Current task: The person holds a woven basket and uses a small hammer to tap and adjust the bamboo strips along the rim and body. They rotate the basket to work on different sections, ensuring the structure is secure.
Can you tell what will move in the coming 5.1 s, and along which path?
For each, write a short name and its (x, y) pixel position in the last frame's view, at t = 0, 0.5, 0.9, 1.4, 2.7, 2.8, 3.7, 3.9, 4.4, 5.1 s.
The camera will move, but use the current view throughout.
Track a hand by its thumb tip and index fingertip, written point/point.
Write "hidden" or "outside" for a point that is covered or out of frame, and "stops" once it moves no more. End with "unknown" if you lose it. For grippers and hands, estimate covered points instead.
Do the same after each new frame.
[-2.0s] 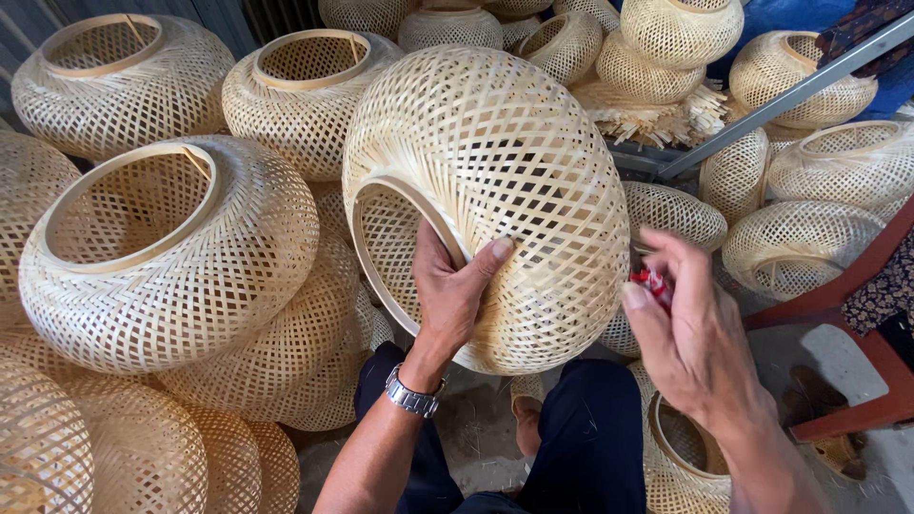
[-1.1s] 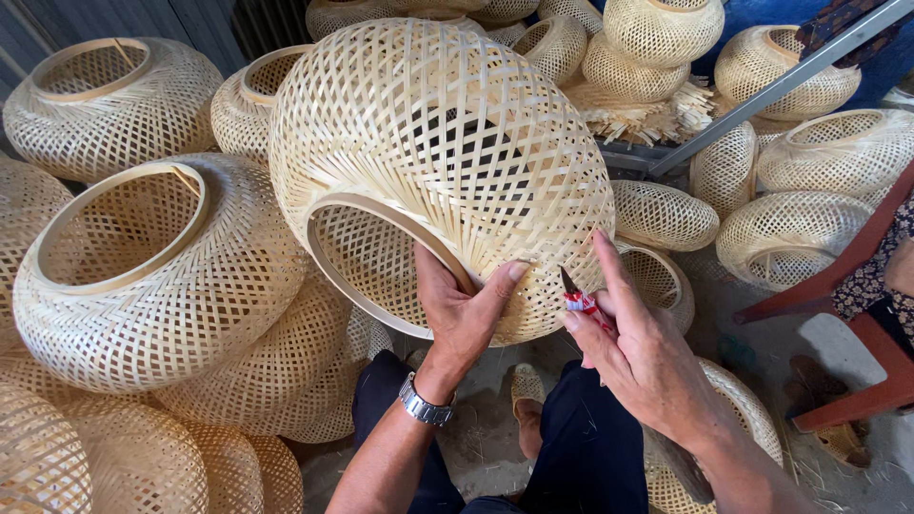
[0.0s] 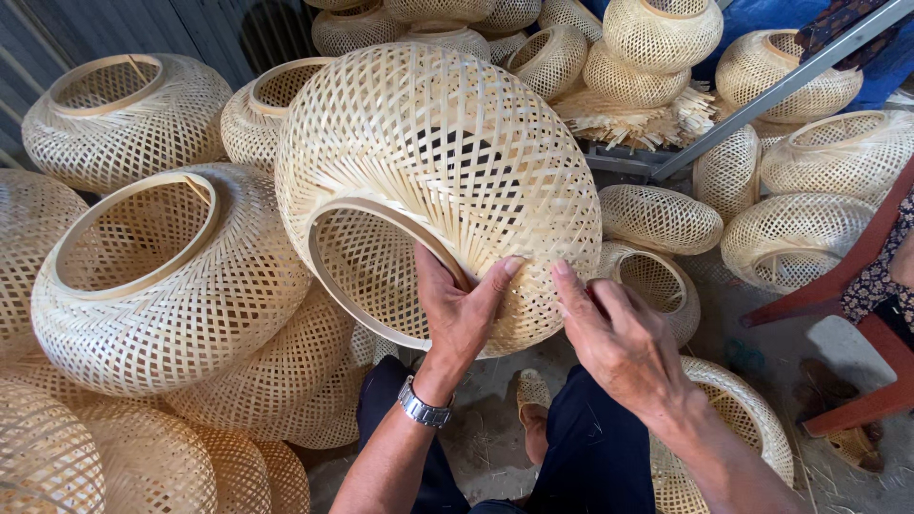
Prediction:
round woven bamboo basket: (437, 197) (469, 214) (461, 211) (427, 184) (488, 195) (491, 202) (494, 234) (502, 244) (499, 237) (491, 217)
long-handled blade tool with red and white grip: (625, 301) (661, 296) (584, 316) (580, 313) (650, 305) (628, 310) (585, 290) (592, 302) (634, 299) (604, 299)
left hand: (511, 262)/(457, 219) (450, 235)/(435, 201) (454, 244)/(434, 211) (468, 264)/(425, 223) (410, 212)/(424, 181) (408, 209)/(429, 184) (436, 210)/(453, 197) (447, 209)/(464, 201) (417, 204)/(443, 200) (424, 208)/(439, 187)
right hand: (565, 310)/(560, 264) (661, 273)/(669, 226) (579, 326)/(590, 256) (566, 322)/(589, 245) (636, 315)/(657, 244) (614, 324)/(632, 250) (593, 314)/(540, 271) (602, 323)/(556, 293) (623, 320)/(620, 253) (592, 315)/(595, 246)

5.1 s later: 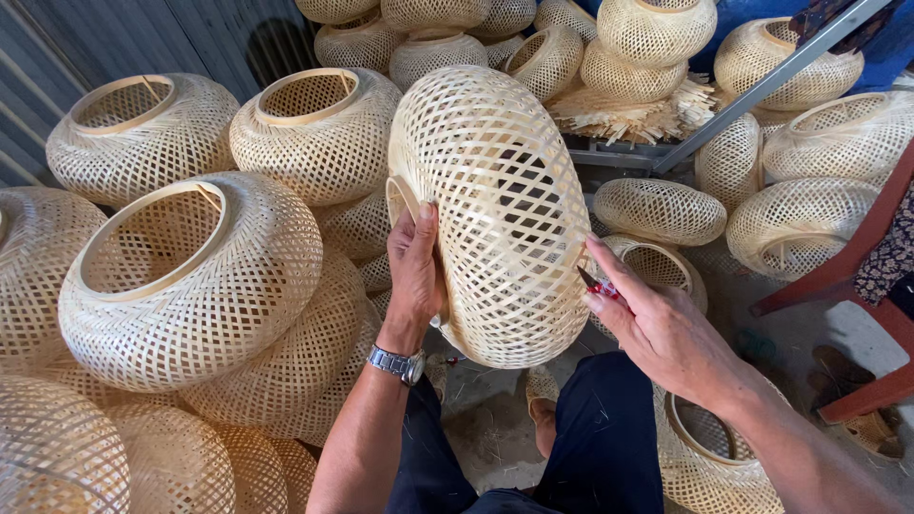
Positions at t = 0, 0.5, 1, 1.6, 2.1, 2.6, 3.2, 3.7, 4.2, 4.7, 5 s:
round woven bamboo basket: (490, 216) (490, 237) (512, 258) (495, 238) (497, 241) (492, 239) (473, 242) (480, 247) (559, 246) (505, 238) (496, 234)
long-handled blade tool with red and white grip: (604, 290) hidden hidden hidden (599, 299) (621, 336) (646, 377) (585, 417) (605, 421) stops
left hand: (425, 211)/(438, 190) (430, 216)/(444, 204) (440, 214)/(463, 216) (440, 211)/(456, 197) (428, 219)/(446, 210) (438, 224)/(449, 213) (408, 235)/(419, 223) (408, 242)/(427, 223) (453, 253)/(480, 241) (422, 242)/(449, 231) (415, 241)/(444, 240)
right hand: (593, 306)/(592, 238) (589, 306)/(582, 258) (604, 308)/(601, 267) (590, 315)/(582, 259) (586, 316)/(598, 247) (589, 309)/(576, 267) (664, 338)/(631, 314) (585, 378)/(558, 387) (608, 354)/(579, 355) (565, 376)/(547, 385) (567, 379)/(551, 387)

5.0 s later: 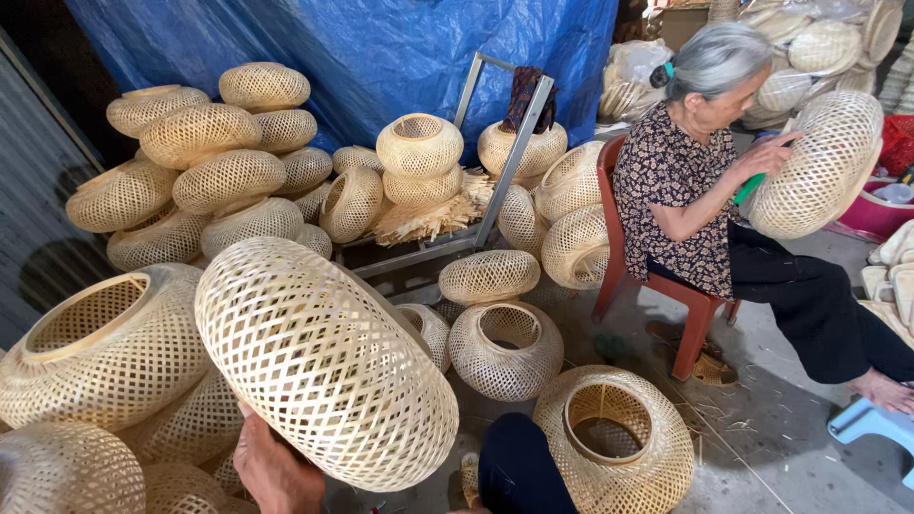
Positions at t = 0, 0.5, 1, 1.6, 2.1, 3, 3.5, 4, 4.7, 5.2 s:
round woven bamboo basket: (327, 363) (294, 365) (328, 342) (324, 347) (338, 364) (338, 363) (305, 325) (346, 371) (342, 391) (345, 392)
long-handled blade tool with red and white grip: (502, 483) (498, 485) (468, 391) (397, 367) (381, 351) (407, 339) (459, 428) (429, 365) (407, 371) (416, 366)
left hand: (246, 404)/(281, 389) (217, 412)/(240, 387) (255, 388)/(272, 366) (246, 387)/(276, 370) (259, 382)/(292, 375) (268, 381)/(299, 384) (256, 388)/(287, 380) (281, 392)/(315, 393) (301, 386)/(321, 415) (304, 388)/(324, 413)
right hand: (460, 460)/(452, 477) (479, 455)/(467, 462) (445, 414)/(432, 373) (372, 380)/(362, 337) (360, 374)/(335, 332) (381, 365)/(367, 322) (451, 394)/(445, 403) (403, 402)/(390, 354) (402, 395)/(374, 365) (409, 382)/(387, 350)

